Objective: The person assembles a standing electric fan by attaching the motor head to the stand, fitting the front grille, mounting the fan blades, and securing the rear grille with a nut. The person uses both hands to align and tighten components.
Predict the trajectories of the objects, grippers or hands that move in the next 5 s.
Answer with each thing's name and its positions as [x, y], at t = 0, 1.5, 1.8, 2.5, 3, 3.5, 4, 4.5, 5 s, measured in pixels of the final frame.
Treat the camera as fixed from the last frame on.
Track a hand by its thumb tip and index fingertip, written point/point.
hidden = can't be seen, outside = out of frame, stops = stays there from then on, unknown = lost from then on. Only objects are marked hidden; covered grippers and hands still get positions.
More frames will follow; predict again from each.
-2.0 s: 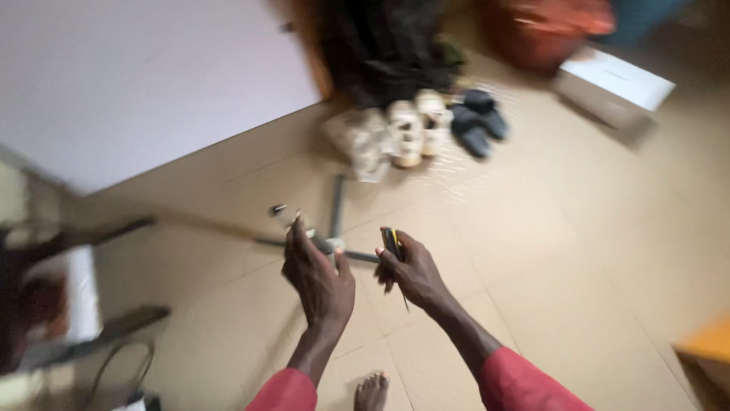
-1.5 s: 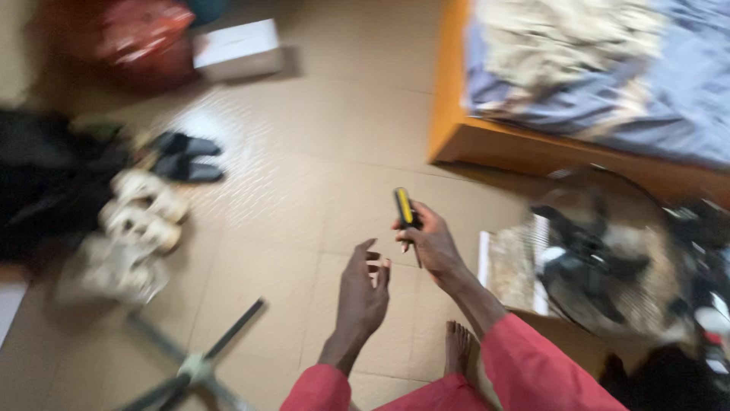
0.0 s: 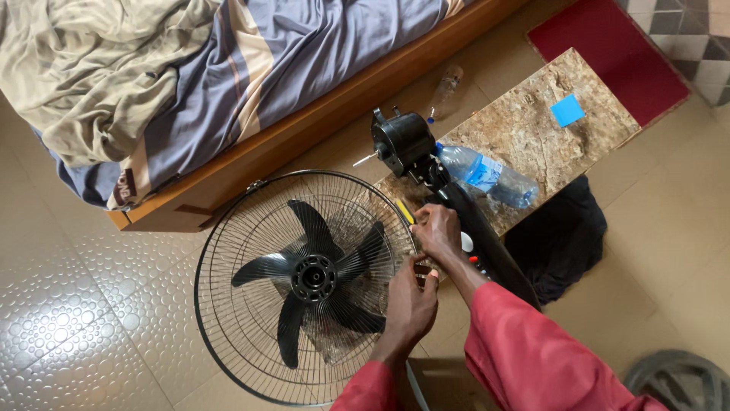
yellow and black screwdriver: [407, 216] hidden [316, 305] hidden hidden hidden hidden hidden hidden
black fan motor head with control column: [439, 188] [362, 162] [65, 314] outside hidden hidden hidden outside outside
left hand: [433, 272]/[423, 259] [344, 232]/[299, 187] [100, 359]/[37, 305] unknown
right hand: [412, 226]/[419, 215] [401, 244]/[399, 210] [183, 401]/[188, 329] outside outside outside outside outside outside

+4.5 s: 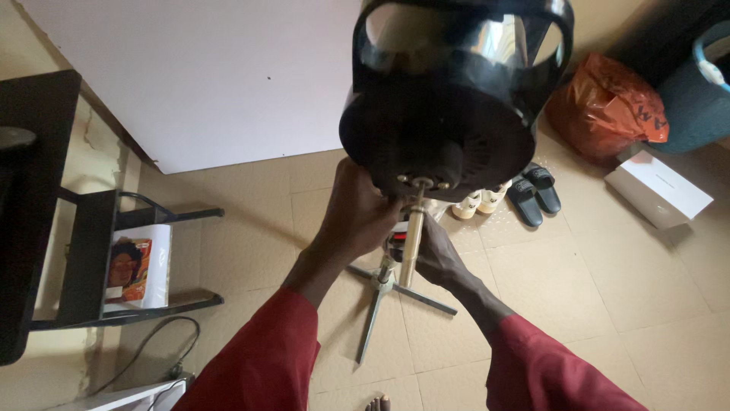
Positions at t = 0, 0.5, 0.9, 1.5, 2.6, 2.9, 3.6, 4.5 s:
black fan motor head with control column: [439, 131] [481, 144] [465, 146] [472, 156] [450, 143] [434, 139] [436, 168] [361, 223]
left hand: [412, 188]/[417, 181] [428, 193]/[434, 176] [424, 194]/[431, 177] [408, 205]/[427, 174] [420, 202]/[424, 182] [413, 207]/[416, 191] [411, 218]/[419, 210] [362, 239]/[299, 170]
right hand: [393, 247]/[400, 218] [386, 255]/[392, 231] [391, 253]/[392, 240] [387, 255]/[384, 245] [392, 256]/[391, 247] [386, 256]/[387, 248] [385, 265]/[390, 245] [410, 292]/[457, 183]

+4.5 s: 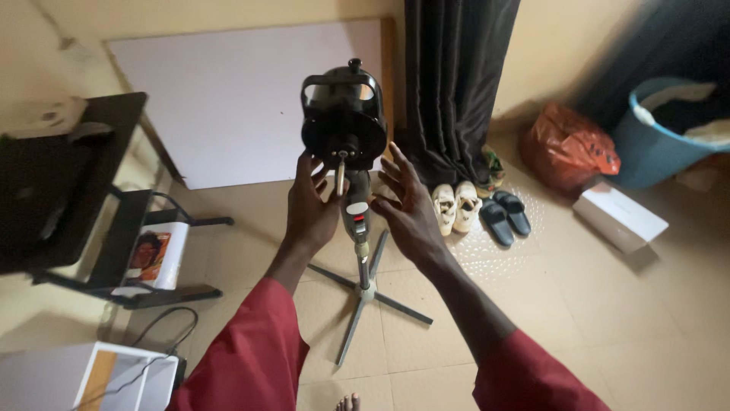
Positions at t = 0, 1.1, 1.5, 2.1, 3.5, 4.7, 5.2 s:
black-rimmed wire fan grille: hidden hidden outside outside outside [355, 199] [353, 200]
left hand: [347, 184]/[315, 142] [326, 204]/[291, 159] [475, 355]/[470, 326] outside [518, 388]/[523, 332] [205, 233]/[190, 190] [206, 232]/[197, 189]
right hand: [369, 200]/[394, 145] [383, 202]/[400, 148] [535, 392]/[535, 363] outside outside [514, 205]/[515, 163] [522, 213]/[523, 173]

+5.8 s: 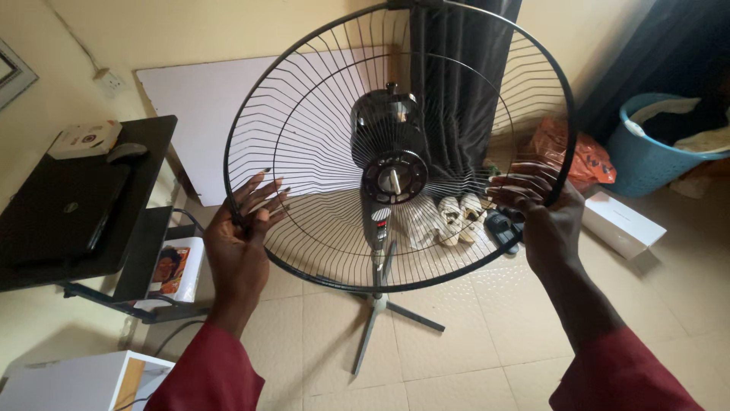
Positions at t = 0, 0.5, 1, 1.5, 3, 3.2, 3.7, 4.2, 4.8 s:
black-rimmed wire fan grille: [395, 172] [395, 165] [392, 160] [395, 157] [389, 160] [388, 164] [386, 165] [387, 164] [392, 158]
left hand: [268, 210]/[261, 175] [274, 201]/[267, 168] [275, 198]/[267, 167] [275, 200]/[266, 167] [269, 190]/[268, 168] [269, 189]/[268, 166] [267, 187]/[261, 166] [275, 198]/[273, 188] [277, 181]/[273, 172]
right hand: [520, 200]/[519, 167] [510, 184]/[510, 159] [510, 182]/[509, 155] [509, 181]/[507, 154] [513, 190]/[508, 164] [509, 191]/[504, 171] [505, 187]/[508, 177] [517, 178]/[512, 169] [508, 180]/[505, 177]

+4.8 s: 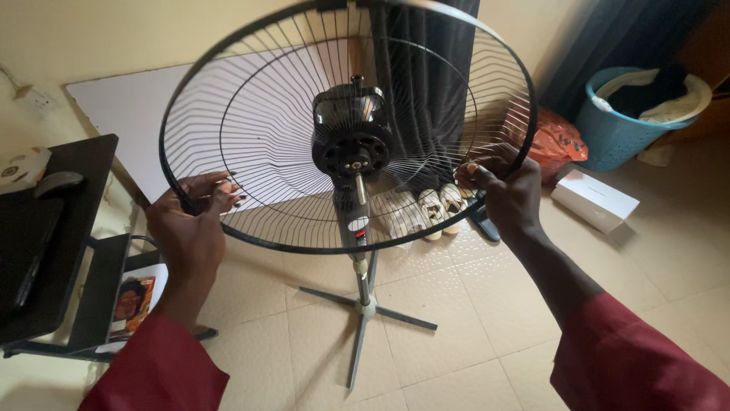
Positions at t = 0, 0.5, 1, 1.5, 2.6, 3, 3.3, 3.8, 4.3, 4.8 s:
black-rimmed wire fan grille: [351, 151] [351, 144] [343, 142] [338, 145] [349, 137] [348, 136] [353, 130] [351, 130] [347, 114] [342, 119]
left hand: [228, 185]/[222, 176] [219, 182]/[217, 170] [214, 191]/[211, 180] [217, 192]/[212, 182] [129, 10]/outside [305, 79]/[319, 78] [306, 100]/[326, 102] [325, 116]/[347, 117] [308, 132]/[348, 122] [323, 124]/[338, 112]
right hand: [473, 164]/[471, 161] [468, 163]/[465, 160] [467, 158]/[463, 148] [468, 157]/[461, 152] [480, 155]/[475, 152] [490, 162]/[488, 161] [488, 166]/[486, 162] [488, 171]/[490, 163] [435, 229]/[469, 219] [340, 177]/[399, 154]

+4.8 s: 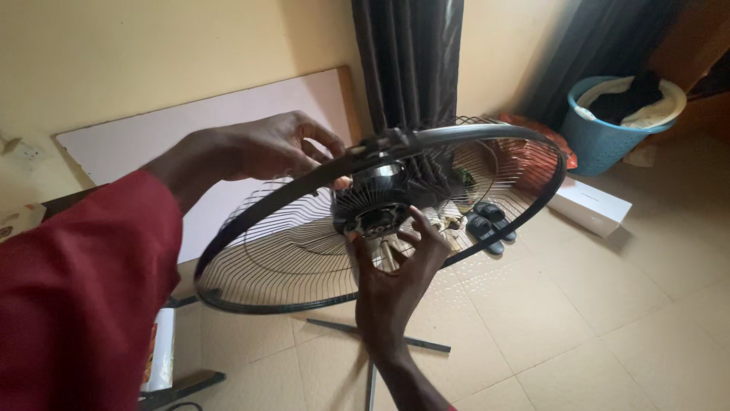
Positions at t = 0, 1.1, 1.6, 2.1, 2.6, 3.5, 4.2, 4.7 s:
black-rimmed wire fan grille: [380, 218] [386, 220] [395, 217] [389, 209] [389, 209] hidden hidden hidden
left hand: [332, 184]/[341, 165] [339, 180]/[342, 165] [342, 181]/[341, 163] [256, 144]/[265, 141] [373, 397]/[373, 387] outside outside outside
right hand: [353, 236]/[412, 208] [361, 227]/[398, 199] [357, 233]/[408, 195] [367, 246]/[422, 200] [478, 382]/[503, 345] outside outside outside

